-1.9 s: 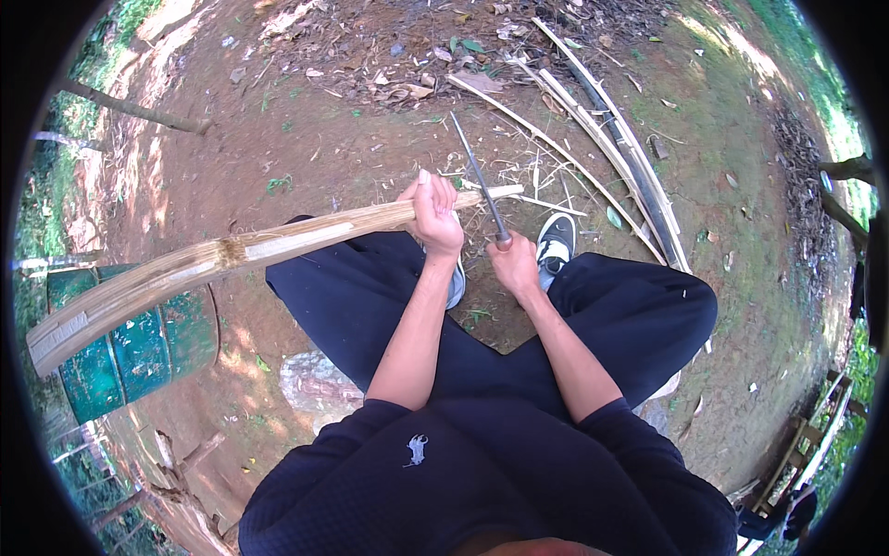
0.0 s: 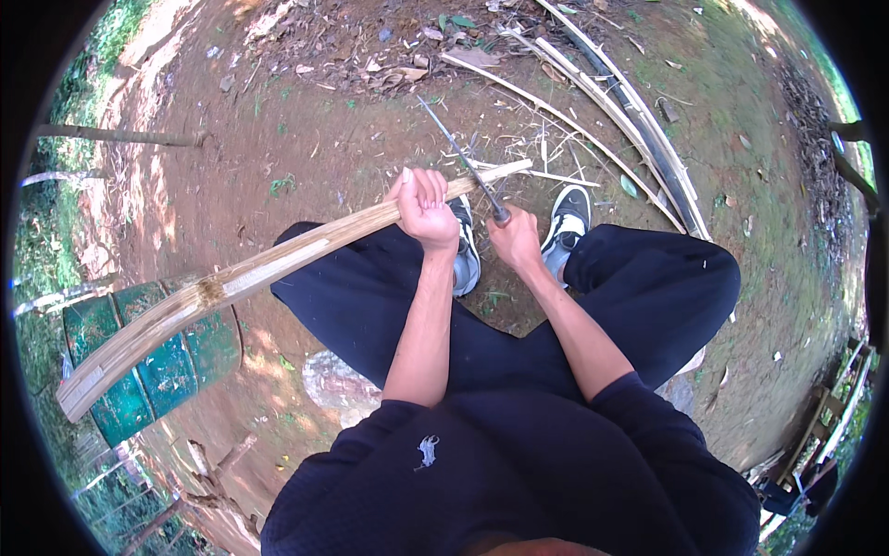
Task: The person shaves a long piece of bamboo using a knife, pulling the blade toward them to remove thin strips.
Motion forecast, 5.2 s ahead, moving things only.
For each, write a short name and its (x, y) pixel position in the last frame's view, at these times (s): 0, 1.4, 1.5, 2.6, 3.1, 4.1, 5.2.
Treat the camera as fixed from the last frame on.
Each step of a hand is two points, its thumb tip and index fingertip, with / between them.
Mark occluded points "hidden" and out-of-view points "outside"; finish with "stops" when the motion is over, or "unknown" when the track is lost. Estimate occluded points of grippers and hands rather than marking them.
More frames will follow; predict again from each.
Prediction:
long split bamboo piece: (299, 250) (291, 234) (282, 221) (277, 194) (285, 174) (274, 163) (278, 158)
knife with reddish wooden handle: (472, 170) (451, 168) (454, 162) (477, 158) (505, 164) hidden hidden
left hand: (395, 172)/(415, 204) (369, 170)/(391, 200) (372, 160)/(394, 190) (410, 138)/(423, 170) (436, 130)/(443, 165) (391, 126)/(414, 143) (381, 128)/(400, 141)
right hand: (494, 220)/(500, 224) (481, 217)/(487, 224) (482, 214)/(488, 220) (498, 210)/(502, 213) (500, 199)/(502, 206) (643, 179)/(647, 193) (655, 100)/(662, 110)

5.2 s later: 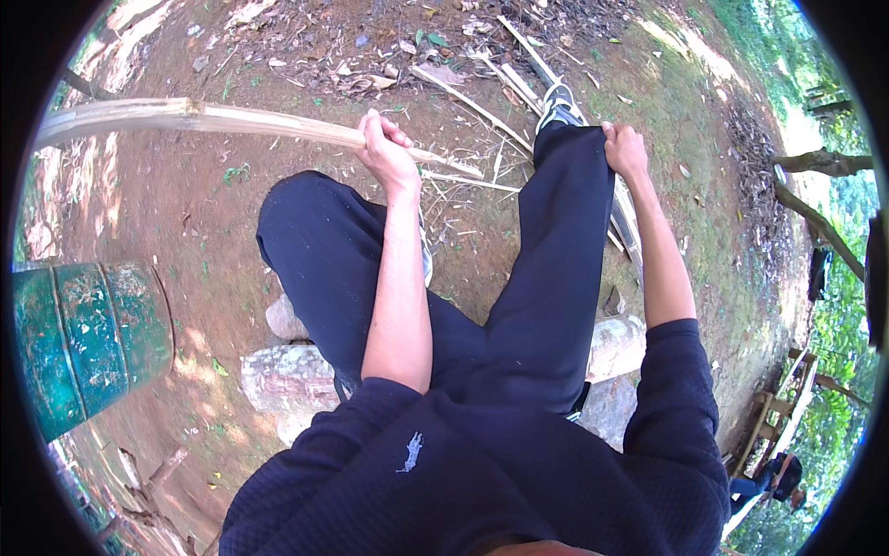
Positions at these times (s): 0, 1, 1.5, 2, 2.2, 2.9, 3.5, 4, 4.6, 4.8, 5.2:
long split bamboo piece: (264, 122) (365, 51) (358, 38) (371, 21) (381, 24) (407, 27) (449, 17) (488, 10) (398, 15) (367, 38) (405, 106)
left hand: (368, 112)/(384, 128) (458, 109)/(449, 103) (289, 172)/(282, 168) (329, 116)/(316, 117) (327, 147)/(307, 145) (416, 156)/(404, 135) (508, 149)/(500, 140) (374, 127)/(366, 127) (419, 31)/(415, 18) (405, 30)/(412, 39) (425, 94)/(433, 121)
right hand: (610, 124)/(614, 134) (395, 104)/(413, 70) (395, 90)/(399, 83) (414, 78)/(414, 72) (422, 82)/(423, 77) (392, 59)/(403, 57) (459, 53)/(467, 52) (484, 54)/(491, 58) (422, 72)/(432, 64) (430, 114)/(431, 87) (617, 219)/(614, 219)

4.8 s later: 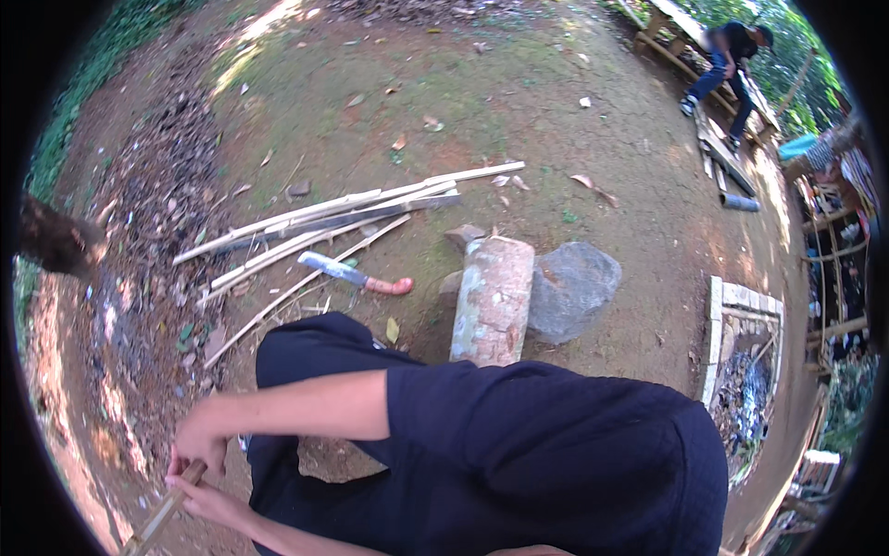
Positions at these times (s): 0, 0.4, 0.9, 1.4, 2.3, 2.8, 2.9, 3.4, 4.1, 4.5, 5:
long split bamboo piece: (174, 500) (210, 516) (204, 498) (217, 483) (227, 467) (233, 449) (232, 450) (229, 454) (232, 456) (227, 470) (212, 515)
knife with reddish wooden handle: (353, 277) (353, 277) (353, 277) (353, 277) (353, 277) (353, 277) (353, 277) (353, 277) (359, 276) (357, 274) (353, 253)
left hand: (166, 479)/(170, 455) (203, 502)/(219, 490) (192, 497)/(212, 491) (193, 512)/(216, 504) (189, 503)/(210, 498) (188, 497)/(209, 493) unknown
right hand: (218, 469)/(202, 454) (353, 249)/(355, 246) (408, 265)/(414, 252) (383, 270)/(392, 251) (461, 244)/(465, 242) (460, 238)/(435, 230) (518, 181)/(504, 172) (462, 197)/(465, 191) (402, 290)/(403, 285) (407, 285)/(410, 278) (391, 285)/(397, 275)

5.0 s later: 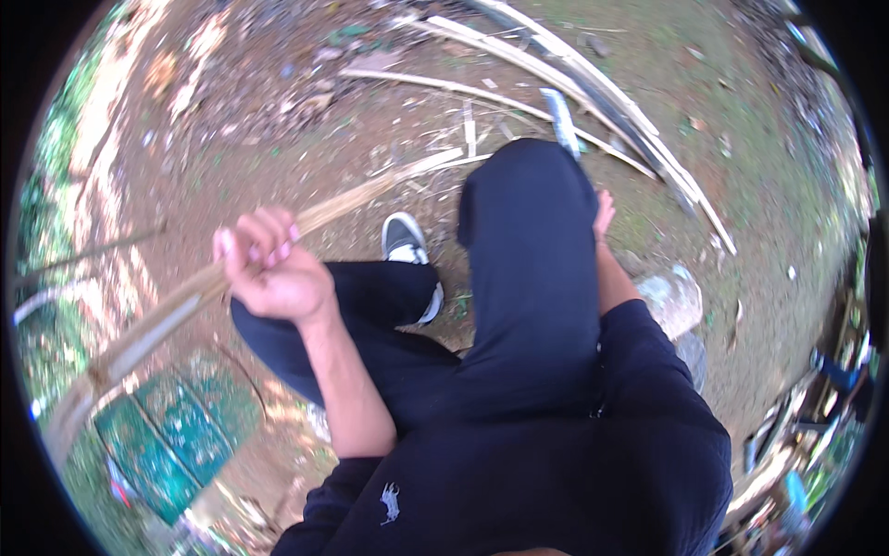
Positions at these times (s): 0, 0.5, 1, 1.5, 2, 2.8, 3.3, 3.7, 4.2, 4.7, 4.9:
long split bamboo piece: (215, 278) (186, 311) (202, 327) (193, 317) (194, 330) (202, 345) (189, 314) (213, 351) (203, 330) (208, 344) (211, 348)
knife with reddish wooden handle: (567, 136) (581, 100) (567, 30) (371, 184) (344, 185) (362, 178) (360, 170) (361, 188) (359, 172) (346, 186) (345, 186)
left hand: (215, 251)/(250, 279) (210, 246)/(254, 274) (223, 260)/(261, 279) (214, 254)/(247, 268) (219, 255)/(249, 275) (226, 257)/(258, 277) (225, 230)/(255, 253) (233, 267)/(264, 286) (227, 252)/(257, 274) (229, 264)/(258, 284) (231, 266)/(261, 286)
right hand: (567, 192)/(578, 191) (604, 158)/(606, 164) (488, 105)/(497, 120) (390, 233)/(409, 235) (374, 231)/(387, 224) (393, 231)/(402, 226) (393, 222)/(402, 217) (397, 236)/(406, 228) (390, 225)/(399, 221) (379, 229)/(390, 224) (379, 227)/(388, 221)

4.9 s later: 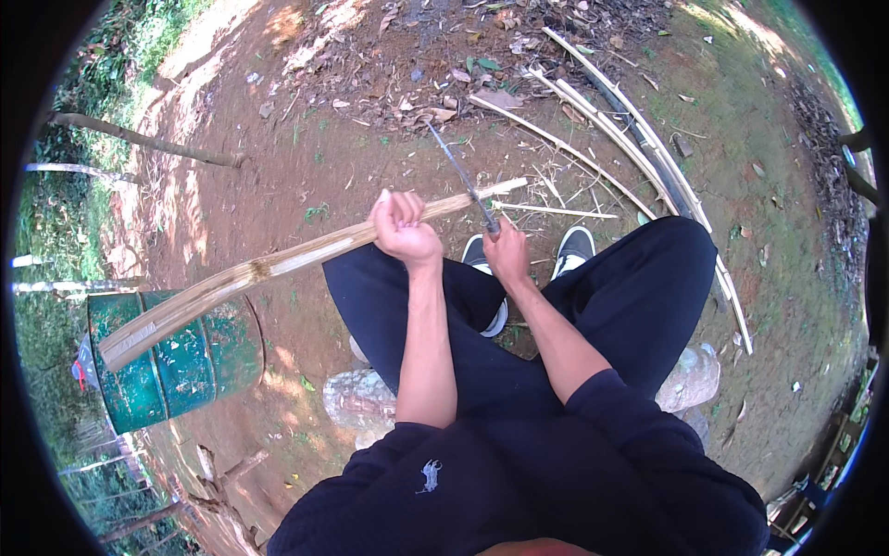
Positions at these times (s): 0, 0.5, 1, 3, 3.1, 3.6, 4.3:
long split bamboo piece: (313, 253) (308, 253) (310, 254) (304, 239) (304, 234) (296, 238) (298, 240)
knife with reddish wooden handle: (468, 186) (451, 185) (484, 189) (508, 193) (479, 192) (456, 193) (442, 186)
left hand: (379, 191)/(396, 222) (368, 196)/(387, 225) (376, 191)/(393, 222) (373, 177)/(391, 210) (376, 176)/(394, 207) (362, 183)/(380, 213) (375, 181)/(391, 212)
right hand: (488, 231)/(496, 231) (482, 230)/(491, 231) (500, 234)/(508, 230) (516, 237)/(522, 236) (498, 240)/(505, 238) (482, 239)/(490, 237) (482, 233)/(491, 228)

